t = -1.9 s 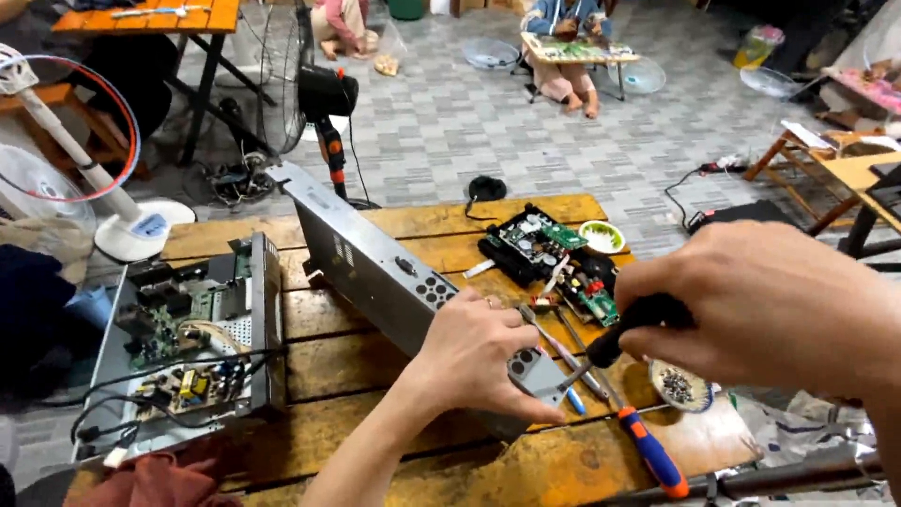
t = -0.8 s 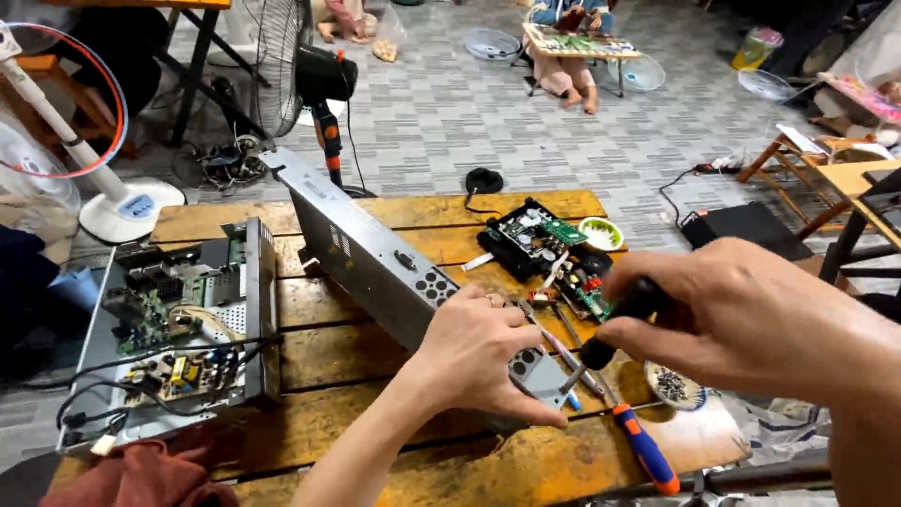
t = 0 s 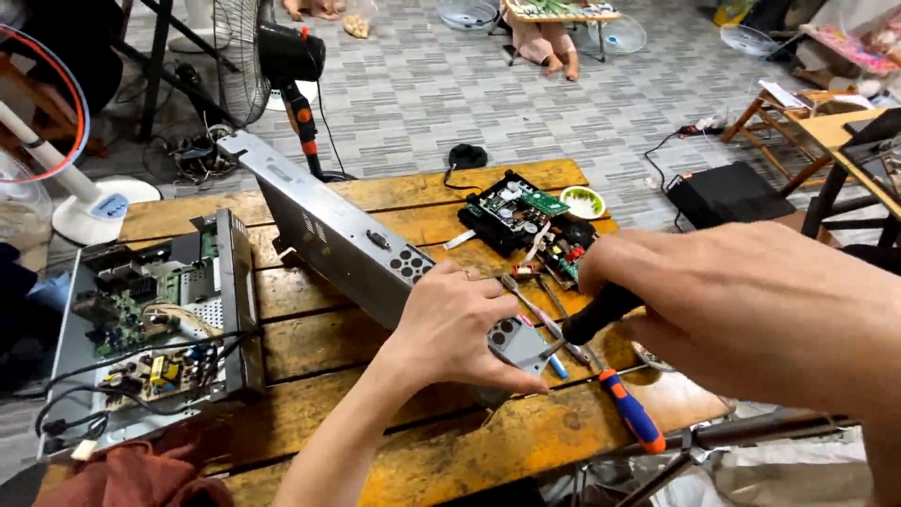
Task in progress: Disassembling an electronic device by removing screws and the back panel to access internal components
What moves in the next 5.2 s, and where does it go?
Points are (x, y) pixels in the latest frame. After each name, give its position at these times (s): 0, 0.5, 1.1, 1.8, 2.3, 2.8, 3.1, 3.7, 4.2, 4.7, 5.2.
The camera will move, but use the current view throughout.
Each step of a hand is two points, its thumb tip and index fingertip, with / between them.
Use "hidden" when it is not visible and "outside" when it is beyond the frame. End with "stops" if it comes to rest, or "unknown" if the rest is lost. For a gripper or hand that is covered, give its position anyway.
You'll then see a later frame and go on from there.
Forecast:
gray metal chassis panel: (363, 262) (367, 262) (373, 268) stops
black-handled screwdriver: (581, 327) (575, 312) (587, 313) (592, 322) (591, 314) (595, 319) (593, 323) (590, 310) (586, 318) stops
right hand: (630, 328)/(614, 289) (566, 312)/(597, 281) (571, 291)/(578, 256) (577, 311)/(571, 251) (588, 291)/(577, 249) (581, 302)/(589, 251) (579, 319)/(580, 272) (597, 307)/(595, 259) (587, 307)/(582, 269) (580, 303)/(591, 259) (594, 313)/(577, 283)

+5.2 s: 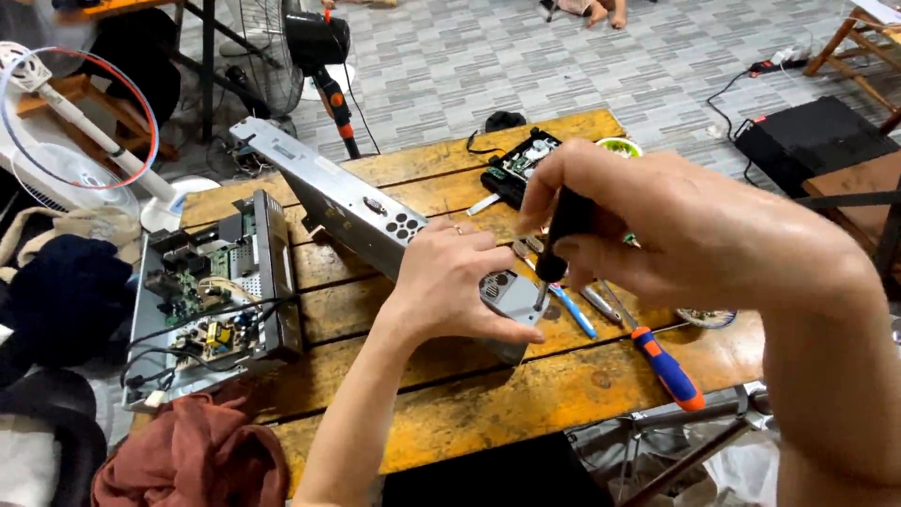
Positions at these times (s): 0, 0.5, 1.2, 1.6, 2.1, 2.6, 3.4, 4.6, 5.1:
gray metal chassis panel: (366, 228) (367, 232) (349, 238) (346, 253) (410, 244) (384, 191) (359, 229) (411, 229) (380, 231)
black-handled screwdriver: (553, 261) (550, 263) (474, 189) (368, 201) (390, 154) (499, 28) (402, 130) (423, 164) (412, 167)
left hand: (542, 343)/(506, 274) (545, 342)/(503, 276) (530, 347)/(482, 288) (515, 344)/(510, 251) (377, 271)/(366, 255) (233, 290)/(138, 241) (361, 364)/(313, 345) (421, 443)/(425, 337) (442, 369)/(417, 323)
right hand: (563, 251)/(543, 221) (547, 250)/(549, 206) (443, 220)/(475, 202) (348, 245)/(384, 210) (389, 195)/(408, 179) (493, 84)/(457, 48) (377, 167)/(342, 160) (407, 175)/(370, 180) (387, 171)/(362, 156)

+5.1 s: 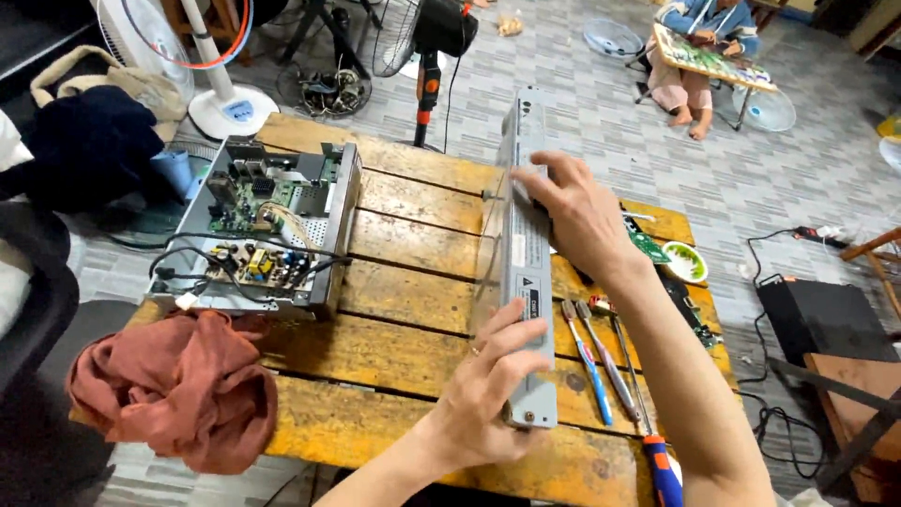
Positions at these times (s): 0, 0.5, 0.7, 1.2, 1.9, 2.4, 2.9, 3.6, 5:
gray metal chassis panel: (521, 253) (530, 252) (534, 255) (544, 259) (546, 256) (549, 233) (553, 234) (558, 236) (536, 233)
black-handled screwdriver: (558, 204) (654, 384) (622, 389) (633, 407) (680, 399) (618, 358) (608, 352) (618, 336) (601, 357)
left hand: (556, 420)/(544, 363) (549, 409)/(550, 356) (553, 412)/(557, 361) (573, 422)/(572, 360) (572, 413)/(572, 361) (551, 371)/(561, 333) (560, 367)/(576, 333) (582, 381)/(579, 338) (566, 367)/(567, 334)
right hand: (531, 196)/(517, 172) (815, 336)/(750, 303) (725, 353)/(678, 319) (658, 367)/(650, 342) (697, 418)/(645, 382) (672, 327)/(663, 307) (626, 362)/(608, 319) (613, 337)/(636, 300) (620, 372)/(614, 319)

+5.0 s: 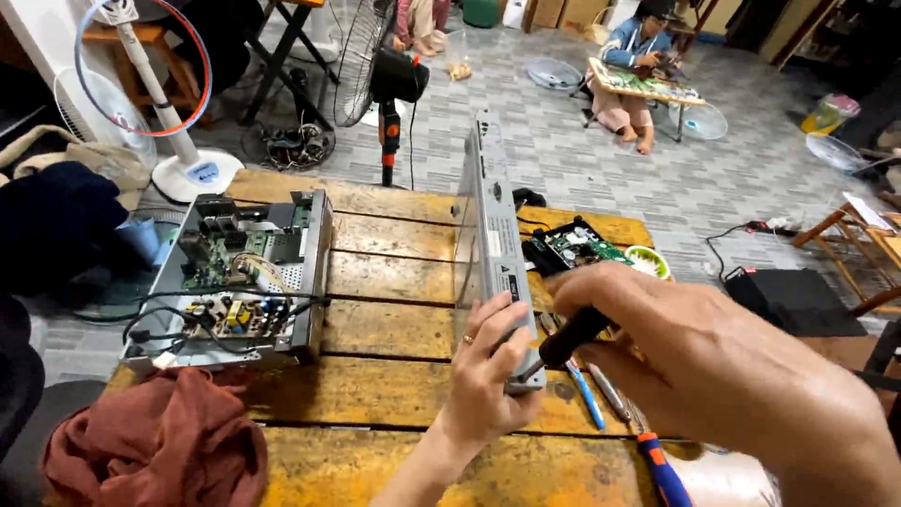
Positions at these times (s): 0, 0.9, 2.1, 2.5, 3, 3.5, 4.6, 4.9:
black-handled screwdriver: (559, 346) (568, 330) (561, 334) (555, 347) (567, 340) (560, 344) (567, 349) (575, 342)
left hand: (536, 367)/(533, 335) (542, 369)/(543, 334) (532, 366)/(534, 332) (531, 368)/(542, 327) (525, 362)/(530, 333) (522, 363)/(528, 336) (546, 375)/(539, 338) (570, 400)/(542, 345)
right hand: (578, 358)/(565, 310) (549, 338)/(565, 311) (549, 344)/(558, 297) (561, 355)/(540, 308) (557, 355)/(581, 296) (570, 347)/(610, 318) (588, 357)/(597, 317) (587, 331)/(609, 313)

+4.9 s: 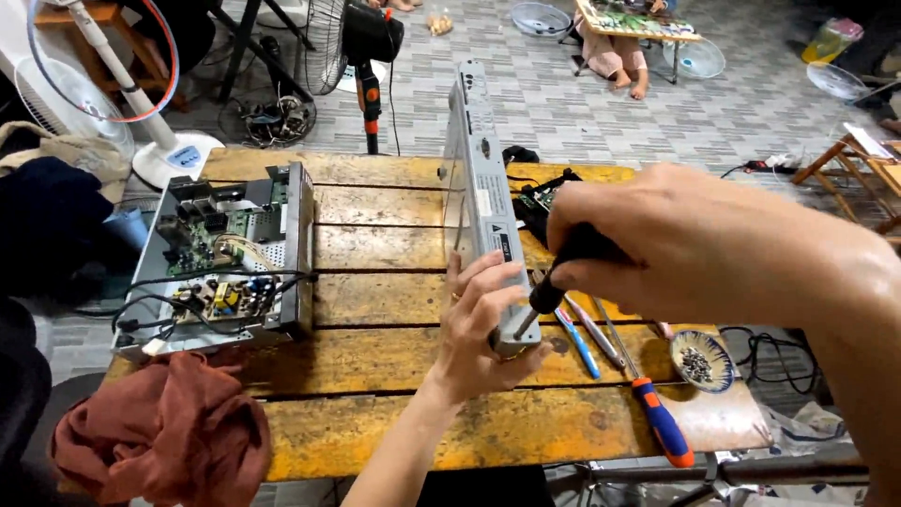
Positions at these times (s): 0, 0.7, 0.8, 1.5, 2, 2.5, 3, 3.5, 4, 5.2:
gray metal chassis panel: (481, 204) (466, 201) (466, 201) (468, 204) (480, 202) (488, 201) (501, 199) (495, 203) (480, 201) (439, 225)
black-handled screwdriver: (549, 293) (538, 300) (540, 297) (537, 301) (536, 289) (554, 299) (550, 291) (555, 293) (556, 280) (475, 245)
left hand: (553, 351)/(523, 300) (532, 328)/(508, 301) (533, 328)/(508, 301) (543, 326)/(517, 299) (548, 326)/(524, 296) (543, 342)/(508, 302) (542, 329)/(522, 289) (537, 322)/(523, 292) (531, 327)/(506, 300) (471, 347)/(458, 313)
right hand: (561, 280)/(583, 261) (575, 303)/(559, 274) (569, 292)/(561, 262) (540, 299)/(562, 264) (524, 283)/(541, 255) (546, 318)/(538, 319) (537, 306)/(531, 289) (542, 297)/(555, 262) (568, 249)/(580, 236) (436, 202)/(443, 230)

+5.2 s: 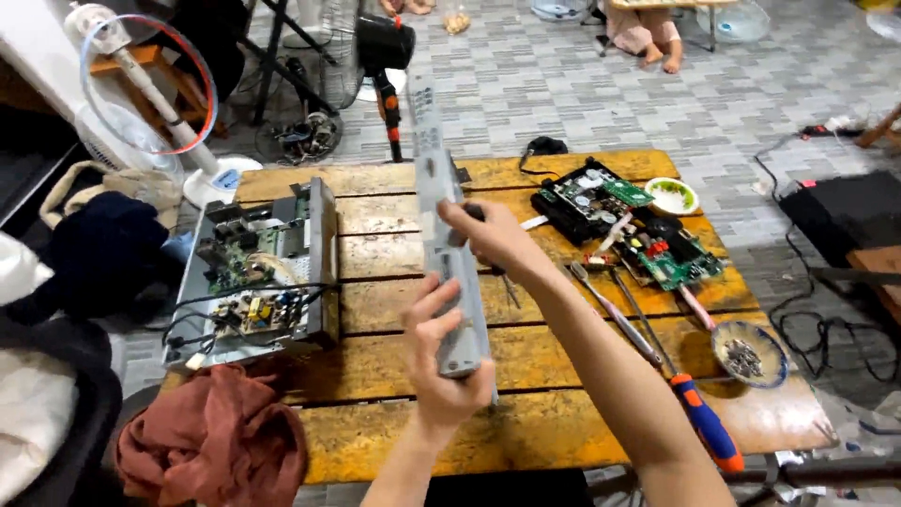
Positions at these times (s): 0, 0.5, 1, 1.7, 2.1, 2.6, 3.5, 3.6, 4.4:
gray metal chassis panel: (443, 230) (454, 240) (431, 278) (490, 270) (514, 262) (456, 252) (437, 271) (431, 258) (413, 301)
black-handled screwdriver: (486, 246) (485, 227) (515, 307) (586, 285) (577, 288) (579, 284) (581, 274) (584, 267) (554, 311)
left hand: (480, 351)/(463, 318) (534, 411)/(498, 342) (299, 324)/(322, 271) (413, 293)/(448, 281) (438, 267)/(467, 255) (229, 323)/(299, 283) (334, 374)/(335, 324) (320, 377)/(323, 323) (324, 429)/(318, 389)
right hand: (442, 206)/(453, 233) (440, 231)/(450, 233) (474, 332)/(482, 319) (545, 301)/(523, 272) (525, 323)/(511, 290) (546, 312)/(540, 309) (556, 287)/(542, 297) (547, 287)/(541, 291) (526, 319)/(524, 326)

